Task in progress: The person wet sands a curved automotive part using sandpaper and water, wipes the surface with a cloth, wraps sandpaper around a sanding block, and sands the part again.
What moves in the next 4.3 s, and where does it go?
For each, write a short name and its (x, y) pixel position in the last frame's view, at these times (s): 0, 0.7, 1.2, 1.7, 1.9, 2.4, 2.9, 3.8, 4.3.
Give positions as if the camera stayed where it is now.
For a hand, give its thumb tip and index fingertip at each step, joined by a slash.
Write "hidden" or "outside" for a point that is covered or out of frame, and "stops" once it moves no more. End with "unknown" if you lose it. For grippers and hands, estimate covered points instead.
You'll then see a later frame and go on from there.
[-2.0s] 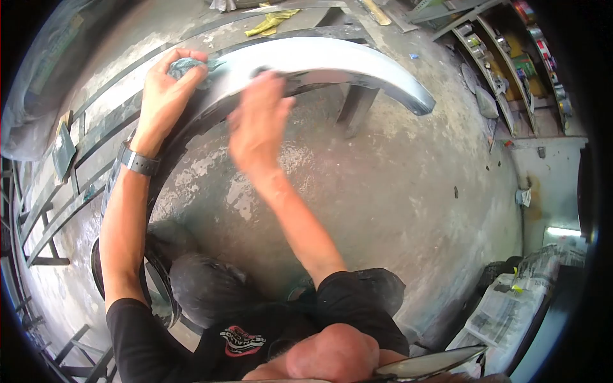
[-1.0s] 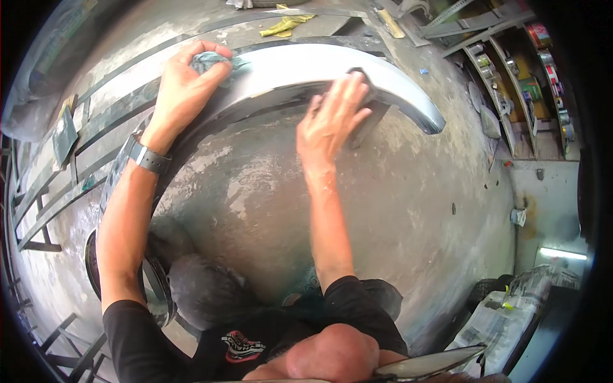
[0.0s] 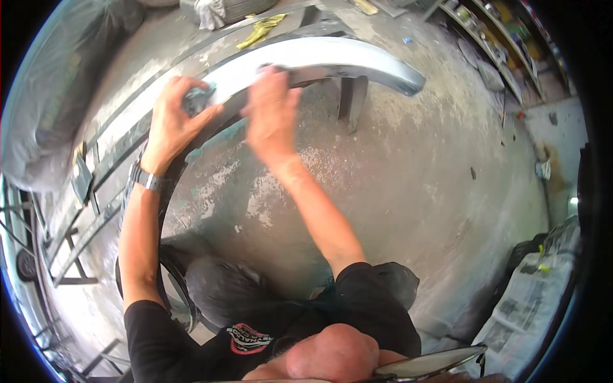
blue-grey cloth: (196, 100) (196, 100) (197, 101) (196, 100) (199, 101) (197, 100) (193, 94) (221, 71) (215, 86)
dark sandpaper on sanding block: (271, 74) (254, 91) (350, 65) (309, 66) (366, 65) (313, 63) (328, 101) (379, 119) (365, 68)
left hand: (217, 109)/(204, 89) (218, 102)/(203, 90) (219, 103)/(205, 93) (217, 102)/(203, 93) (217, 105)/(204, 95) (218, 103)/(205, 93) (213, 90)/(202, 86) (240, 82)/(221, 53) (230, 97)/(217, 73)
right hand: (254, 106)/(259, 76) (234, 114)/(243, 83) (302, 73)/(338, 58) (268, 90)/(298, 60) (327, 68)/(364, 55) (283, 89)/(302, 60) (299, 123)/(328, 102) (365, 129)/(379, 119) (344, 89)/(365, 66)

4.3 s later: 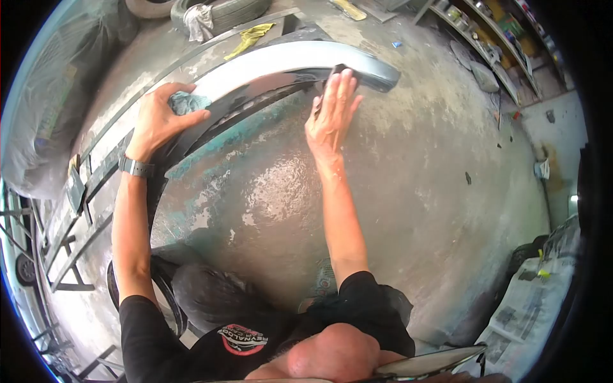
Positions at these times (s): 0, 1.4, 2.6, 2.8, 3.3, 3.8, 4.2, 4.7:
dark sandpaper on sanding block: (338, 76) (349, 67) (302, 67) (347, 68) (348, 71) (378, 68) (276, 72) (400, 87)
right hand: (318, 98)/(336, 74) (311, 82)/(341, 63) (278, 93)/(298, 64) (318, 83)/(343, 66) (315, 84)/(338, 68) (361, 81)/(381, 65) (258, 103)/(274, 73) (376, 93)/(402, 87)

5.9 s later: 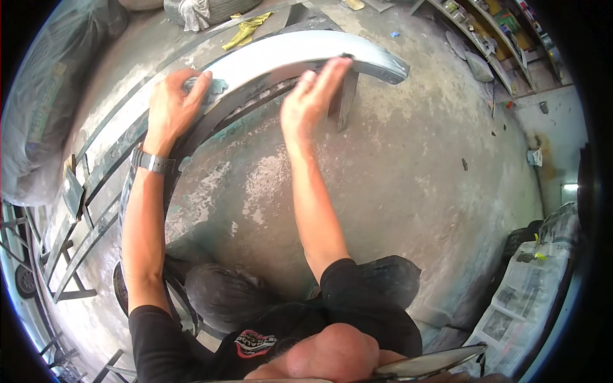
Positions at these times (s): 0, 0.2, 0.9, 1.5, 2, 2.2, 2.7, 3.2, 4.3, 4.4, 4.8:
blue-grey cloth: (203, 86) (190, 85) (208, 89) (225, 79) (372, 60) (339, 53) (239, 49) (241, 52) stops
dark sandpaper on sanding block: (343, 60) (227, 105) (267, 67) (366, 134) (376, 131) (388, 116) (372, 63) (352, 58) (332, 67) (365, 74) (350, 67)
left hand: (208, 75)/(199, 80) (206, 75)/(198, 79) (205, 75)/(200, 77) (246, 86)/(226, 72) (370, 75)/(377, 52) (305, 55)/(280, 39) (257, 53)/(238, 52) (258, 56)/(242, 52) (258, 58)/(241, 51) (253, 61)/(237, 54) (259, 59)/(243, 51)
right hand: (310, 72)/(341, 56) (192, 141)/(206, 103) (262, 93)/(278, 62) (366, 135)/(365, 133) (378, 135)/(373, 129) (378, 119)/(385, 116) (339, 52)/(369, 66) (326, 60)/(358, 63) (300, 76)/(337, 64) (338, 72)/(376, 71) (320, 74)/(359, 65)

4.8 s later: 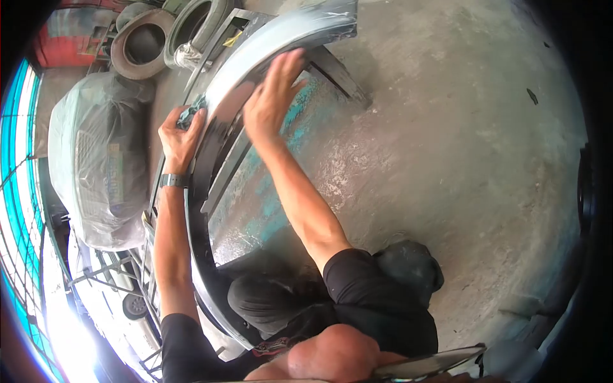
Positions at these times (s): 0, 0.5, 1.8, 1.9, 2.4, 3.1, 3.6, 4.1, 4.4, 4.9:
dark sandpaper on sanding block: (285, 57) (299, 53) (246, 75) (276, 45) (265, 55) (358, 43) (282, 77) (326, 28) (328, 31) (276, 50)
right hand: (265, 83)/(285, 53) (277, 74)/(304, 42) (229, 89)/(266, 63) (248, 64)/(293, 43) (237, 76)/(282, 51) (329, 48)/(371, 45) (254, 92)/(269, 64) (293, 34)/(344, 28) (303, 33)/(348, 28) (253, 69)/(291, 43)

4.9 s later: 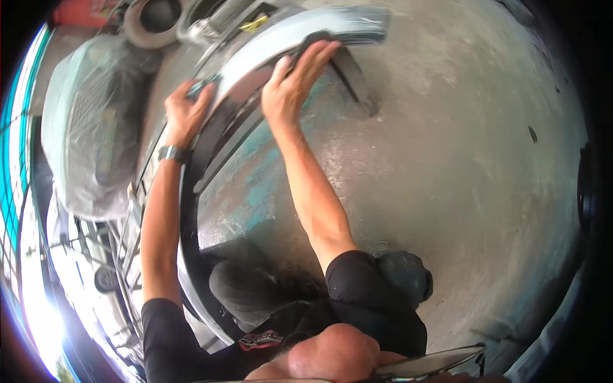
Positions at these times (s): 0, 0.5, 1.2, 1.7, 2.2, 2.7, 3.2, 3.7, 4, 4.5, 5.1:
blue-grey cloth: (200, 88) (196, 84) (166, 243) (178, 284) (173, 285) (177, 284) (174, 303) (151, 254) (158, 254) (186, 305) (169, 293)
dark sandpaper on sanding block: (310, 44) (204, 134) (205, 105) (204, 108) (199, 115) (419, 38) (406, 69) (389, 13) (410, 28) (304, 124) (308, 126)
curved grey fender flare: (220, 101) (220, 101) (220, 101) (188, 163) (185, 180) (195, 142) (196, 160) (184, 150) (186, 148) (178, 189) (186, 120)
left hand: (209, 85)/(201, 84) (195, 80)/(206, 85) (195, 247)/(163, 232) (205, 302)/(164, 271) (200, 303)/(166, 277) (201, 302)/(167, 275) (199, 319)/(164, 292) (171, 274)/(146, 246) (178, 267)/(153, 242) (211, 312)/(175, 297) (179, 292)/(163, 285)
right hand: (283, 57)/(327, 40) (188, 167)/(206, 132) (193, 136)/(209, 98) (195, 140)/(209, 104) (196, 143)/(203, 107) (423, 37)/(421, 39) (417, 71)/(411, 63) (393, 12)/(390, 12) (400, 31)/(418, 28) (313, 122)/(311, 113) (313, 122)/(313, 116)

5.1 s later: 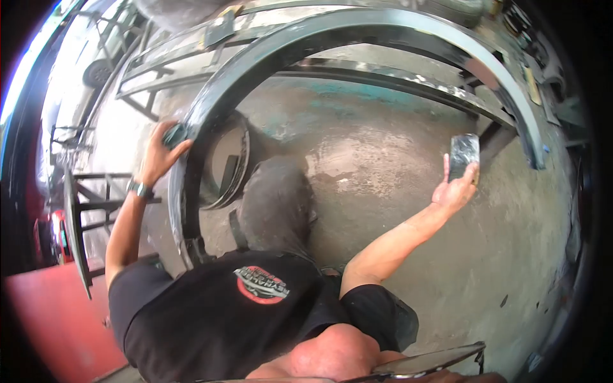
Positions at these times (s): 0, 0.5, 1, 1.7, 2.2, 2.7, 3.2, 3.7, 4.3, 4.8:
blue-grey cloth: (175, 135) hidden hidden (255, 130) (414, 110) (524, 121) (370, 19) (353, 8) stops
dark sandpaper on sanding block: (465, 156) (456, 158) (460, 168) (468, 165) (477, 185) (480, 179) (478, 168) (435, 41) (422, 36) (416, 37)
left hand: (188, 144)/(176, 122) (239, 164)/(241, 161) (236, 158)/(239, 160) (247, 137)/(253, 120) (494, 60)/(497, 53) (511, 113)/(522, 126) (373, 35)/(379, 18) (359, 11)/(352, 6) (353, 12)/(353, 10) (352, 14)/(351, 11)
right hand: (476, 163)/(470, 153) (469, 165)/(460, 153) (467, 174)/(459, 166) (476, 172)/(468, 161) (483, 192)/(475, 181) (485, 186)/(478, 176) (484, 175)/(480, 164) (409, 35)/(439, 49) (400, 21)/(431, 43) (392, 25)/(421, 45)

